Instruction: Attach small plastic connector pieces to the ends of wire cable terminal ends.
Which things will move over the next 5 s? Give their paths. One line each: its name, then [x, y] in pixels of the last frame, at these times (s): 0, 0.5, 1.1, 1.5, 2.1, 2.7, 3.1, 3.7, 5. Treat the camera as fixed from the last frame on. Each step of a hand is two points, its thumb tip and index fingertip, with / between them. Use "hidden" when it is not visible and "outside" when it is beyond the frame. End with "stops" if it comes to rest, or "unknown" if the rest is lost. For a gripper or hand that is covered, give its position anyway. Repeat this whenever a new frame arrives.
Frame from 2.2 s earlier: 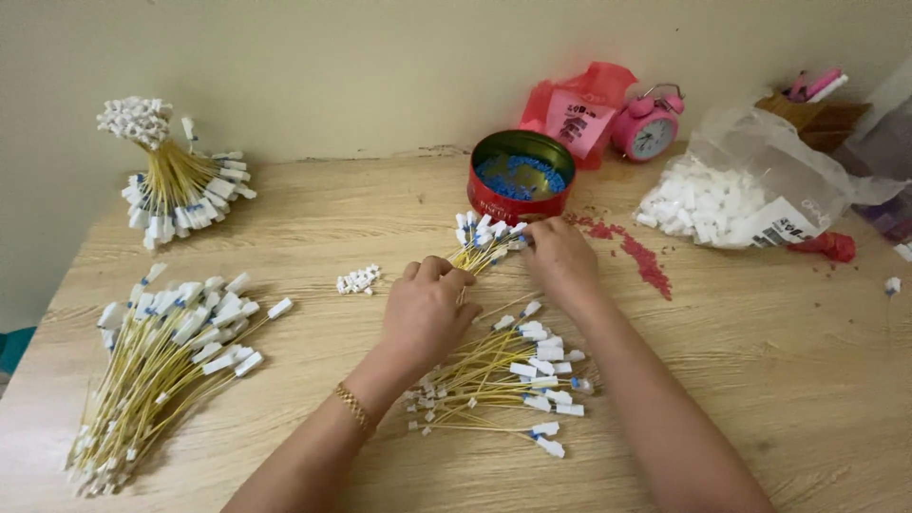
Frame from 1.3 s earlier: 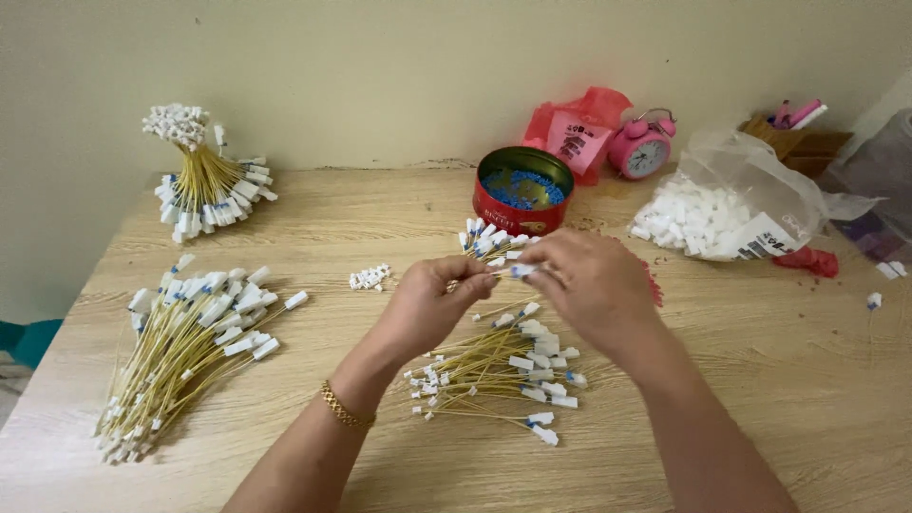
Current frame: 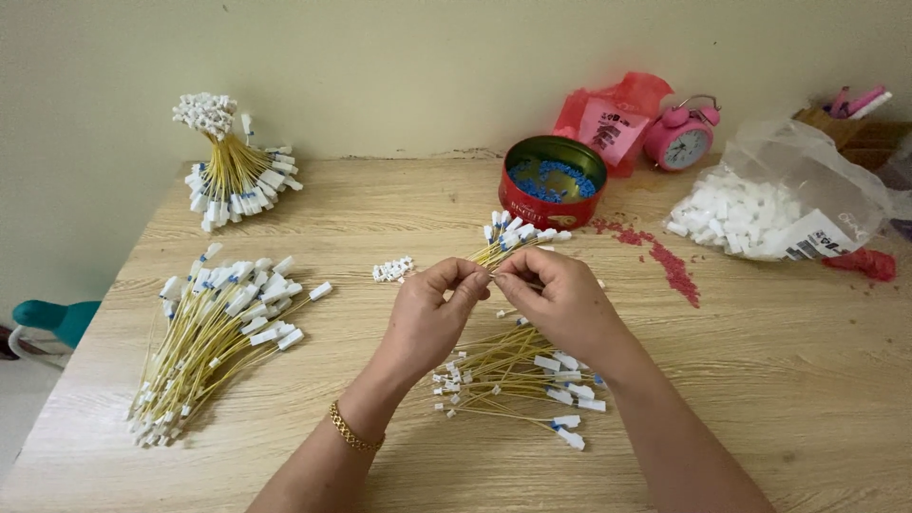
yellow wire with white terminal: [510, 278] [510, 277] [499, 274] [517, 262] [513, 266] [512, 284] [511, 282] [511, 283] [527, 289]
left hand: [484, 278]/[488, 283] [482, 277]/[488, 281] [479, 274]/[484, 280] [375, 239]/[380, 234] [405, 268]/[400, 267] [462, 279]/[470, 276] [462, 283]/[473, 277] [463, 284]/[473, 278] [469, 287]/[479, 283]
right hand: [499, 278]/[502, 284] [505, 278]/[503, 284] [499, 281]/[501, 284] [515, 269]/[519, 276] [509, 277]/[513, 283] [495, 284]/[497, 293] [496, 284]/[499, 291] [495, 286]/[499, 291] [483, 291]/[488, 298]

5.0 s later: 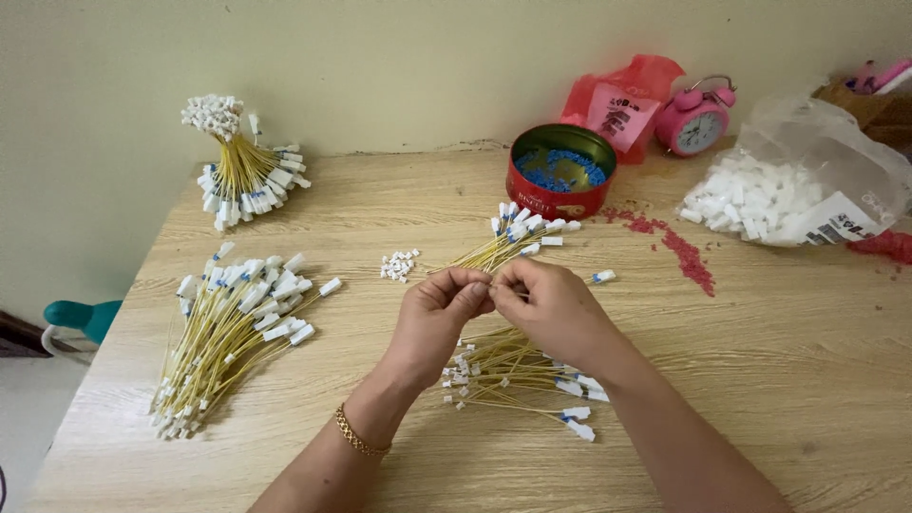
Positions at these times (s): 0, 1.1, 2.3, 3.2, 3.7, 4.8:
yellow wire with white terminal: hidden hidden [535, 249] [504, 267] stops
left hand: [480, 285]/[489, 281] [481, 320]/[487, 316] [518, 263]/[512, 265] [485, 277]/[495, 271] [481, 266]/[493, 269] [481, 268]/[491, 273]
right hand: [493, 290]/[499, 296] [527, 289]/[539, 304] [560, 244]/[555, 240] [515, 267]/[513, 275] [512, 271]/[510, 279] [506, 277]/[508, 285]

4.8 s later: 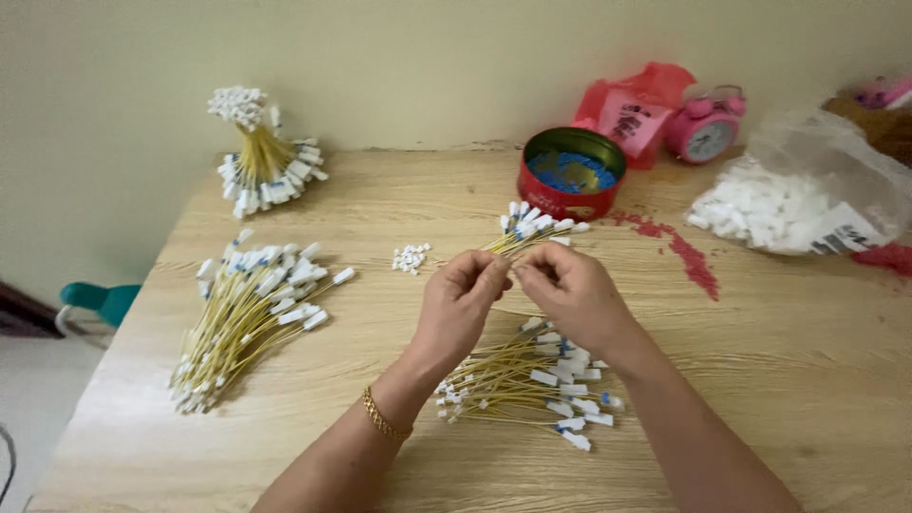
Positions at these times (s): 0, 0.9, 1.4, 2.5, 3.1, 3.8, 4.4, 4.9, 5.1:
yellow wire with white terminal: [516, 265] [515, 283] stops
small white plastic connector: hidden hidden hidden [459, 266] [492, 278] stops
left hand: [494, 260]/[503, 266] [420, 280]/[410, 275] [417, 271]/[403, 267] [454, 264]/[460, 263] [483, 274]/[493, 274] [482, 277]/[494, 274] [491, 279]/[500, 286] [492, 281]/[501, 281] [481, 274]/[492, 273]
right hand: [518, 270]/[520, 278] [506, 282]/[507, 290] [509, 283]/[509, 290] [508, 286]/[510, 294] [514, 278]/[510, 289] [516, 278]/[519, 294] [513, 281]/[512, 290] [515, 279]/[512, 288] [517, 280]/[519, 293]

